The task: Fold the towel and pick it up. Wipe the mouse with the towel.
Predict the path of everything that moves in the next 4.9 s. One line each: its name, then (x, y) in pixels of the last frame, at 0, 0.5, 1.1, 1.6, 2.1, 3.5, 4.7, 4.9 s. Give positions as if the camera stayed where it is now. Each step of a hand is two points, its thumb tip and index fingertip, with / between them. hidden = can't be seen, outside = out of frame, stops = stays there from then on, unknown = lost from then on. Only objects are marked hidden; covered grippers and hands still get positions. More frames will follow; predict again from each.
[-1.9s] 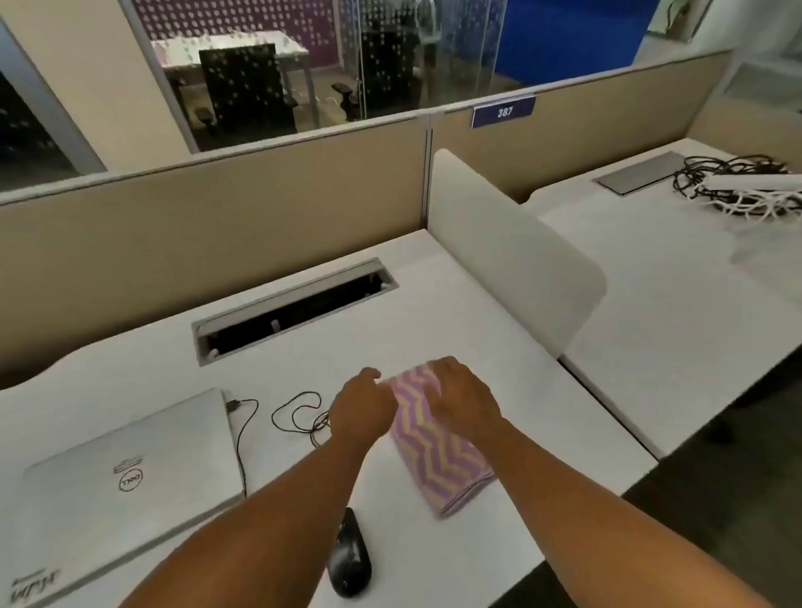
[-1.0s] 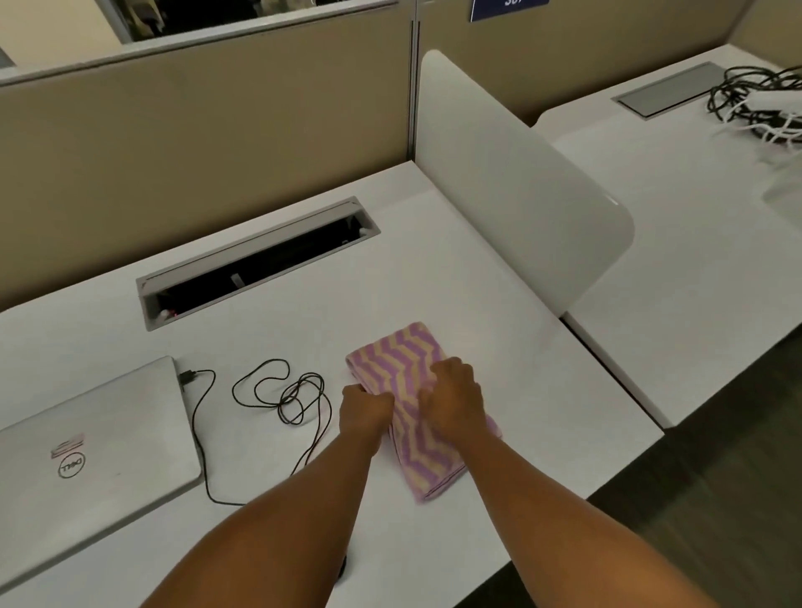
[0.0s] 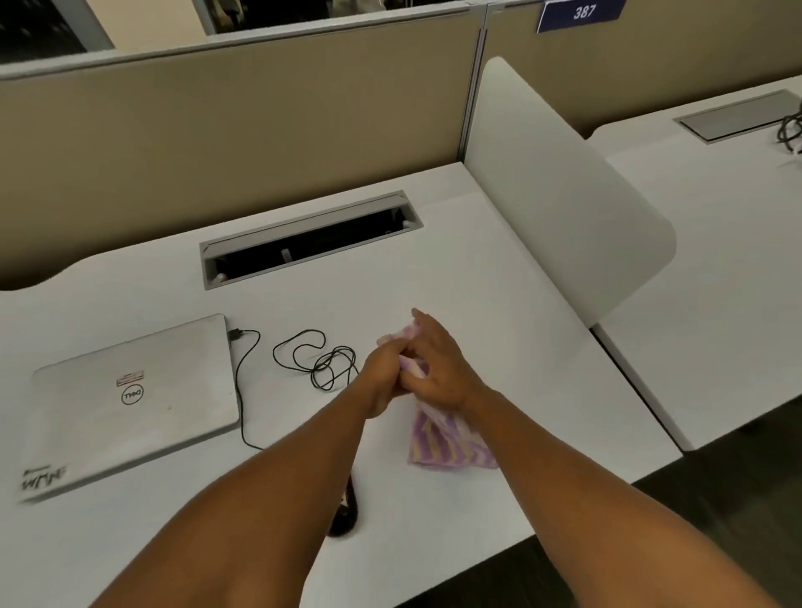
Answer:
pink and cream zigzag towel: (439, 426) (409, 473) (402, 510) (400, 521) (403, 524) (404, 532) stops
left hand: (409, 344)/(428, 344) (340, 389)/(339, 399) (340, 543)/(310, 452) (342, 541)/(314, 452) (341, 541)/(314, 452) (345, 540)/(315, 449) stops
right hand: (398, 371)/(399, 347) (353, 421)/(352, 400) (349, 447)/(339, 424) (338, 456)/(328, 444) (347, 454)/(333, 447) (350, 458)/(338, 448) (356, 473)/(342, 466) (354, 461)/(342, 453)

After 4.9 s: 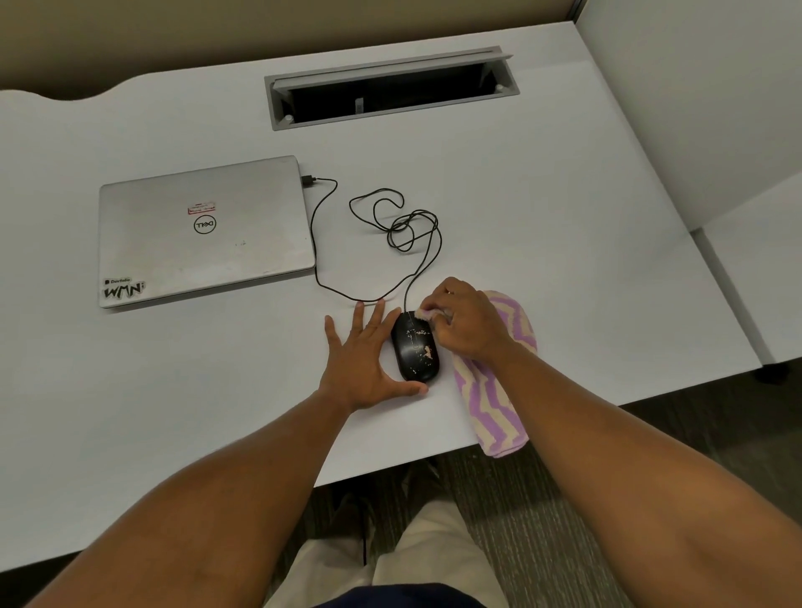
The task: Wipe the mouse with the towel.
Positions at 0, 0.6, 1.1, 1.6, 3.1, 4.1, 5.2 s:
pink and cream zigzag towel: (489, 386) (482, 386) (478, 380) (479, 380) (473, 376) (478, 377) (470, 379)
right hand: (437, 316)/(424, 308) (430, 318)/(419, 307) (426, 309)/(420, 297) (418, 311)/(411, 306) (411, 305)/(406, 302) (402, 322)/(397, 316) (412, 307)/(407, 304)

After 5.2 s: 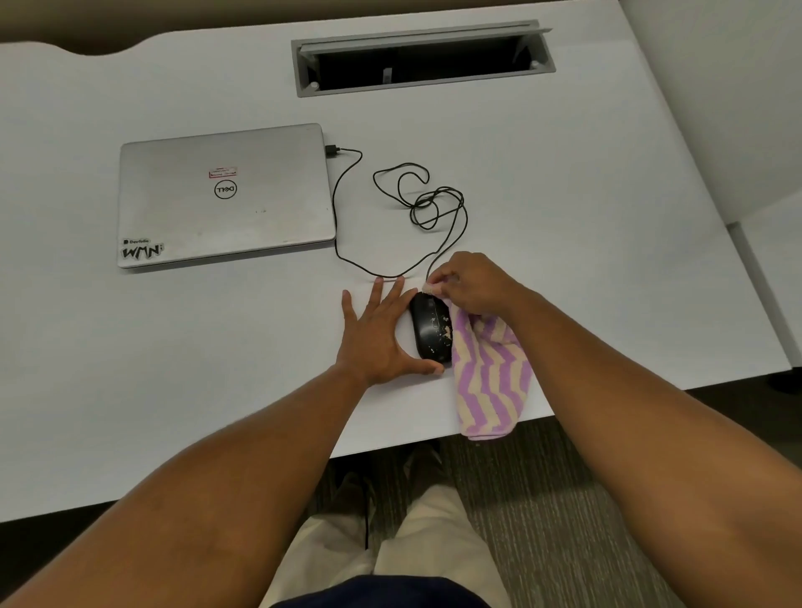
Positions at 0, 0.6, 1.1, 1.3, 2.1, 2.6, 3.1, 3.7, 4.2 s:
pink and cream zigzag towel: (489, 361) (485, 359) (489, 363) (496, 370) (507, 379) (501, 379) (492, 371) (490, 369) (486, 368)
right hand: (433, 284)/(427, 282) (424, 293)/(420, 290) (431, 289)/(435, 279) (439, 296)/(437, 291) (451, 305)/(445, 297) (448, 305)/(438, 300) (433, 301)/(426, 297) (425, 306)/(422, 302) (418, 302)/(416, 300)

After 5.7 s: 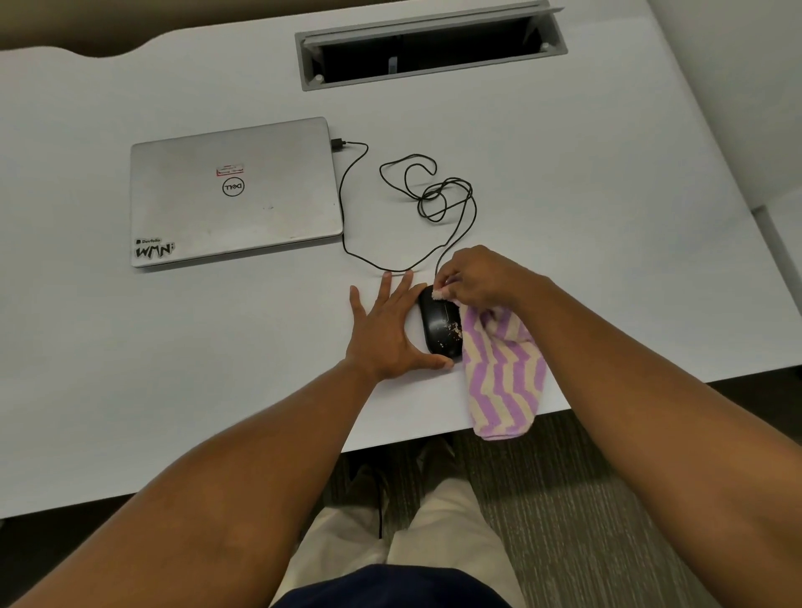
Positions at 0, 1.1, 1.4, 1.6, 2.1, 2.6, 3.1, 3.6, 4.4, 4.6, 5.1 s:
pink and cream zigzag towel: (503, 364) (495, 354) (499, 361) (501, 354) (507, 359) (516, 369) (517, 375) (525, 380) (515, 371) (521, 371) (502, 362)
right hand: (438, 294)/(435, 289) (439, 279)/(445, 264) (431, 305)/(431, 299) (439, 286)/(437, 280) (447, 287)/(441, 282) (457, 293)/(454, 290) (458, 307)/(454, 301) (468, 317)/(465, 313) (460, 308)/(454, 304) (465, 306)/(460, 303) (446, 286)/(440, 287)

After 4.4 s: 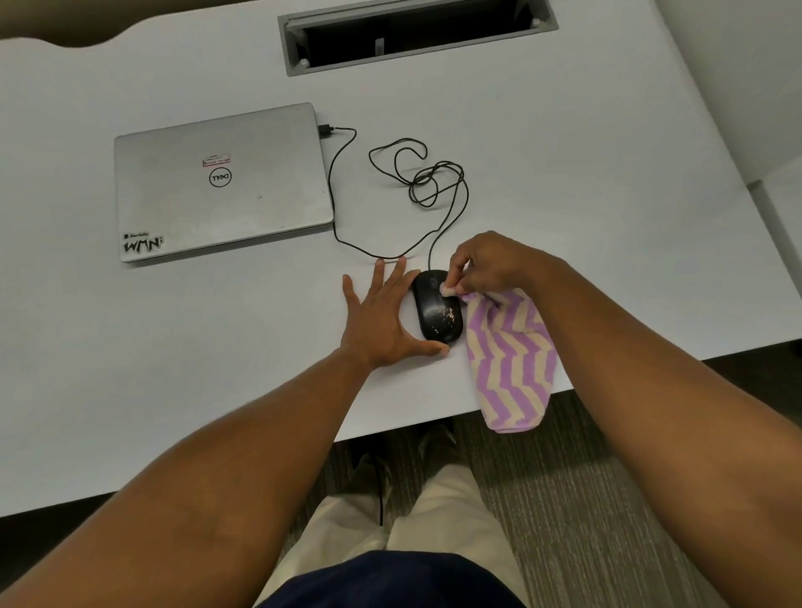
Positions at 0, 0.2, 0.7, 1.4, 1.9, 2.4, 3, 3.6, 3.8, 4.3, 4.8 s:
pink and cream zigzag towel: (510, 355) (516, 354) (497, 346) (500, 348) (500, 343) (496, 344) (494, 344) (490, 340) (490, 341) (489, 342) (497, 349)
right hand: (454, 294)/(447, 289) (459, 291)/(453, 288) (439, 271)/(433, 272) (432, 285)/(435, 272) (438, 281)/(435, 278) (438, 292)/(433, 290) (428, 285)/(427, 284) (423, 281)/(431, 260) (426, 276)/(433, 266) (426, 273)/(426, 267) (435, 284)/(431, 270)

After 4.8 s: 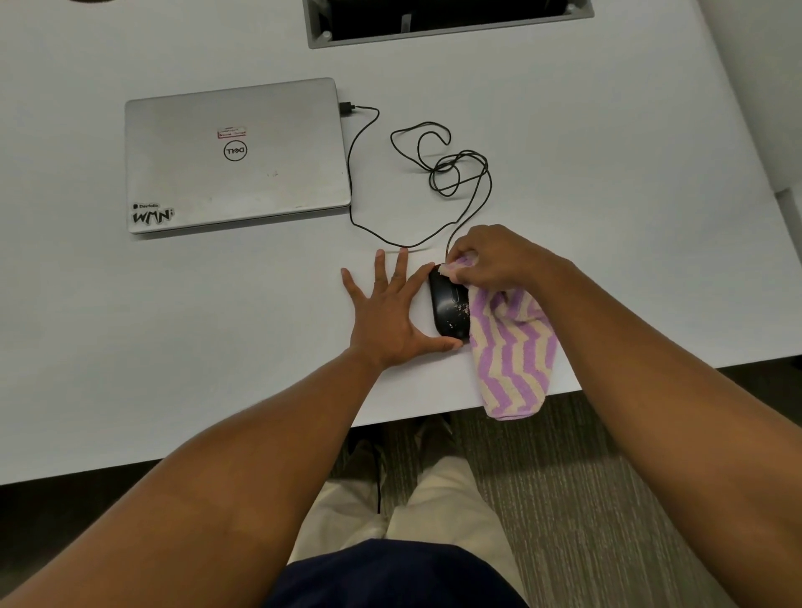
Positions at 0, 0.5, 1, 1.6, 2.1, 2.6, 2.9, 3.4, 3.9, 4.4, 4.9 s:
pink and cream zigzag towel: (513, 346) (505, 333) (512, 344) (519, 341) (518, 342) (501, 336) (513, 335) (515, 346) (508, 339) (511, 349) (528, 361)
right hand: (453, 275)/(449, 261) (431, 272)/(434, 268) (434, 294)/(433, 288) (450, 278)/(454, 271) (453, 274)/(451, 271) (437, 266)/(438, 262) (446, 275)/(447, 271) (449, 290)/(447, 288) (445, 276)/(444, 271) (441, 294)/(436, 289) (453, 312)/(443, 308)

